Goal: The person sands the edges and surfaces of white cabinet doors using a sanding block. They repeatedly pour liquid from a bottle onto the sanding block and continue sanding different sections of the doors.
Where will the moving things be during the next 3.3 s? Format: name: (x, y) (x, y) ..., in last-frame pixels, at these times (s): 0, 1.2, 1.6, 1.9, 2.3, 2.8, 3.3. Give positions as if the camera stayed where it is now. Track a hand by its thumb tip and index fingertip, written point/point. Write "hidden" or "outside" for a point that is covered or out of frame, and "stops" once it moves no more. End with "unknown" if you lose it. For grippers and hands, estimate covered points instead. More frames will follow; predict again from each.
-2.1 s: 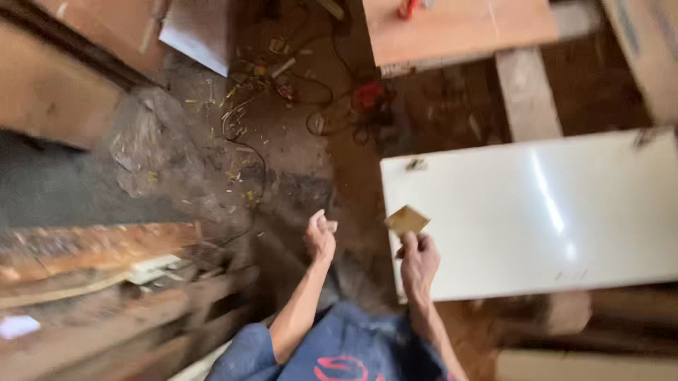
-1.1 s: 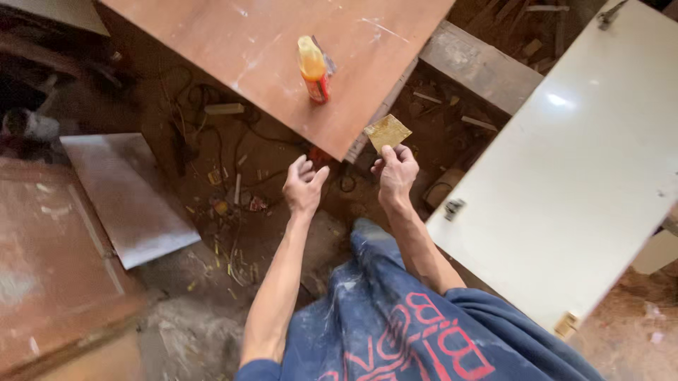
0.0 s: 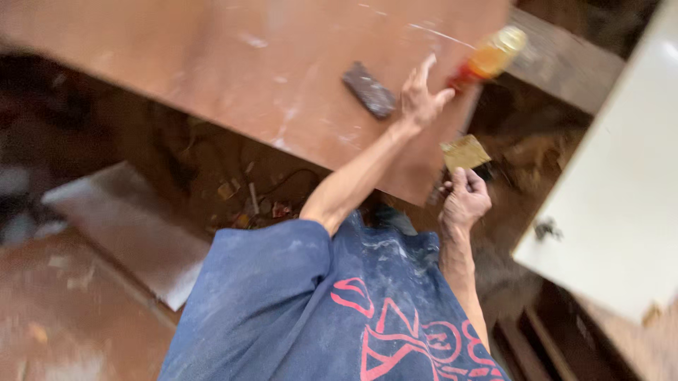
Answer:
white cabinet door with brown back and hinges: (132, 230) (132, 230) (132, 230) (132, 230) (124, 226) (114, 207) (72, 209)
left hand: (450, 89)/(430, 52) (205, 268)/(194, 272) (159, 286)/(150, 292) (153, 273)/(151, 277) (153, 256)/(144, 267) (163, 250)/(162, 252) (117, 277)/(109, 277)
right hand: (459, 169)/(463, 169) (197, 219)/(209, 221) (132, 248)/(145, 249) (120, 258)/(126, 253) (132, 233)/(136, 231) (143, 237)/(129, 241) (100, 253)/(91, 248)

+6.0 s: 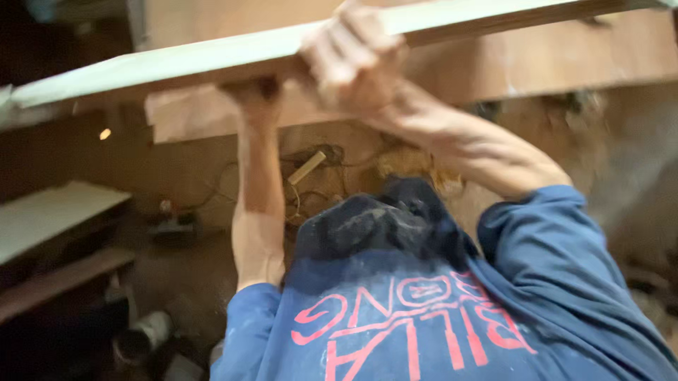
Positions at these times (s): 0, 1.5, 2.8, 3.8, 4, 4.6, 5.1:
white cabinet door with brown back and hinges: (297, 53) (312, 94) (382, 53) (377, 55) (380, 51) (372, 54) (374, 46)
left hand: (209, 56)/(249, 45) (241, 161)/(256, 160) (446, 71)/(434, 39) (459, 77)/(447, 54) (464, 72)/(452, 50) (447, 58)/(443, 33) (447, 59)/(445, 34)
right hand: (321, 44)/(321, 52) (377, 148)/(381, 142) (456, 46)/(488, 28) unknown

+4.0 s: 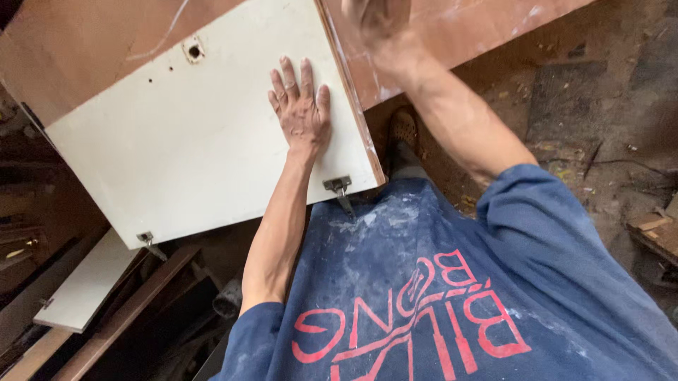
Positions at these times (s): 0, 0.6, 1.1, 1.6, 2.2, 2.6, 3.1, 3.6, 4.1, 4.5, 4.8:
dark brown sanding block: hidden (309, 33) (309, 10) outside (340, 99) (353, 128) (357, 152) (337, 92) (315, 26) (378, 183) (367, 149)
white cabinet door with brown back and hinges: (212, 127) (214, 129) (213, 132) (213, 128) (219, 115) (223, 107) (221, 115) (211, 131) (204, 130) (227, 123) (225, 115)
left hand: (324, 90)/(305, 63) (305, 74)/(289, 43) (304, 77)/(290, 45) (303, 73)/(287, 43) (303, 71)/(290, 41) (304, 69)/(290, 39) (308, 70)/(292, 40) (305, 75)/(292, 46) (309, 85)/(298, 57) (319, 142)/(315, 115) (321, 154)/(319, 128)

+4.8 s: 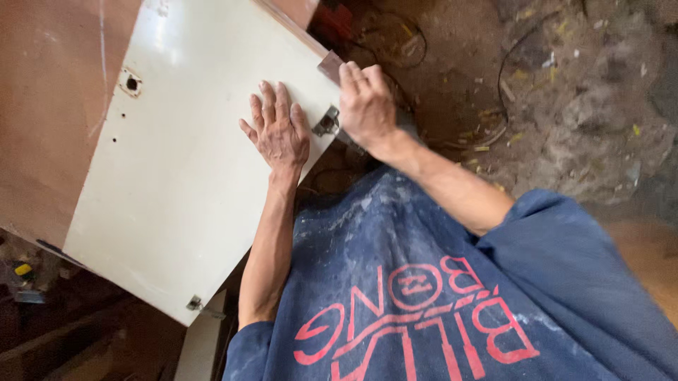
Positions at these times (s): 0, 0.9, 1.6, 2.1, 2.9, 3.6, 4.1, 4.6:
dark brown sanding block: (333, 69) outside (443, 69) outside hidden hidden hidden hidden
white cabinet door with brown back and hinges: (199, 143) (180, 159) (184, 200) (306, 119) stops
left hand: (296, 107)/(279, 85) (259, 67)/(241, 48) (297, 79)/(293, 70) (338, 16)/(344, 31) outside outside outside outside
right hand: (342, 82)/(345, 60) outside (447, 77)/(449, 75) outside outside outside outside outside

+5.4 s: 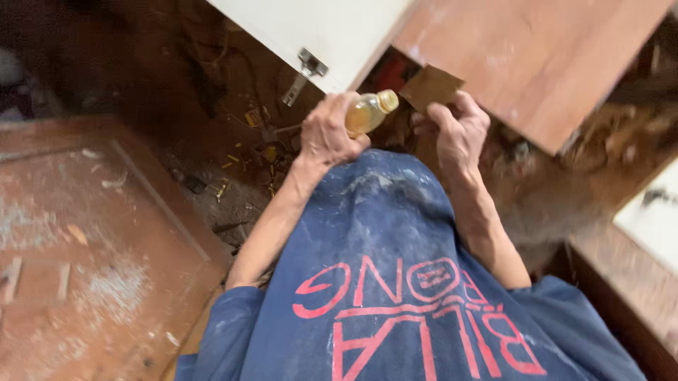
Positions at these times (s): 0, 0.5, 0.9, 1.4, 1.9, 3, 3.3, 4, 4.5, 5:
glue bottle with red label: (363, 113) (330, 123) (333, 121) (330, 126) (328, 129) (330, 125) (336, 125) (347, 116) (299, 81) (339, 46)
square yellow and red spreader card: (431, 89) (394, 113) (422, 104) (423, 106) (418, 110) (426, 97) (426, 96) (422, 85) (386, 80) (379, 71)
left hand: (359, 127)/(356, 97) (328, 138)/(333, 101) (339, 137)/(344, 99) (334, 137)/(337, 106) (329, 143)/(333, 109) (335, 137)/(338, 104) (341, 139)/(343, 103) (361, 127)/(362, 90) (325, 99)/(323, 52) (356, 65)/(368, 14)
right hand: (435, 106)/(432, 97) (406, 117)/(399, 113) (419, 114)/(415, 104) (417, 115)/(408, 109) (414, 118)/(405, 109) (418, 104)/(406, 101) (419, 103)/(408, 100) (417, 99)/(407, 95) (383, 106)/(382, 103) (369, 97)/(371, 94)

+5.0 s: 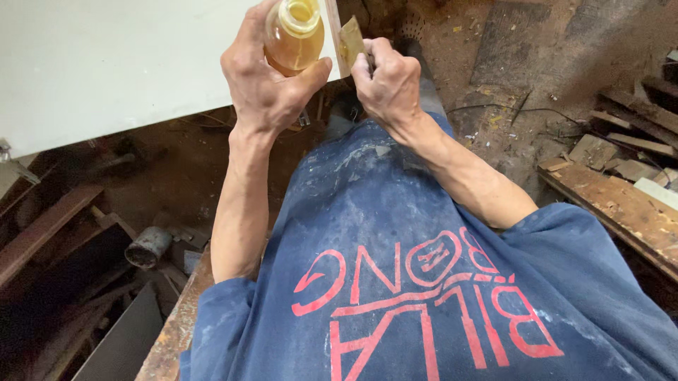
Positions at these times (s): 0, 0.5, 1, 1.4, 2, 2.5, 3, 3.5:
glue bottle with red label: (293, 38) (251, 50) (245, 62) (251, 54) (247, 50) (248, 45) (251, 55) (256, 69)
square yellow and red spreader card: (352, 42) (351, 56) (351, 47) (342, 17) (339, 8) (349, 62) (365, 47) (360, 78)
left hand: (325, 56)/outside (292, 62)/(242, 5) (286, 74)/(237, 19) (287, 68)/(239, 14) (286, 61)/(236, 7) (289, 60)/(244, 4) (293, 66)/(250, 14) (299, 79)/(253, 33)
right hand: (364, 53)/(363, 47) (364, 68)/(361, 64) (363, 59)/(360, 62) (360, 32)/(356, 35) (359, 14)/(356, 15) (377, 68)/(362, 61) (377, 51)/(368, 41) (373, 81)/(365, 75)

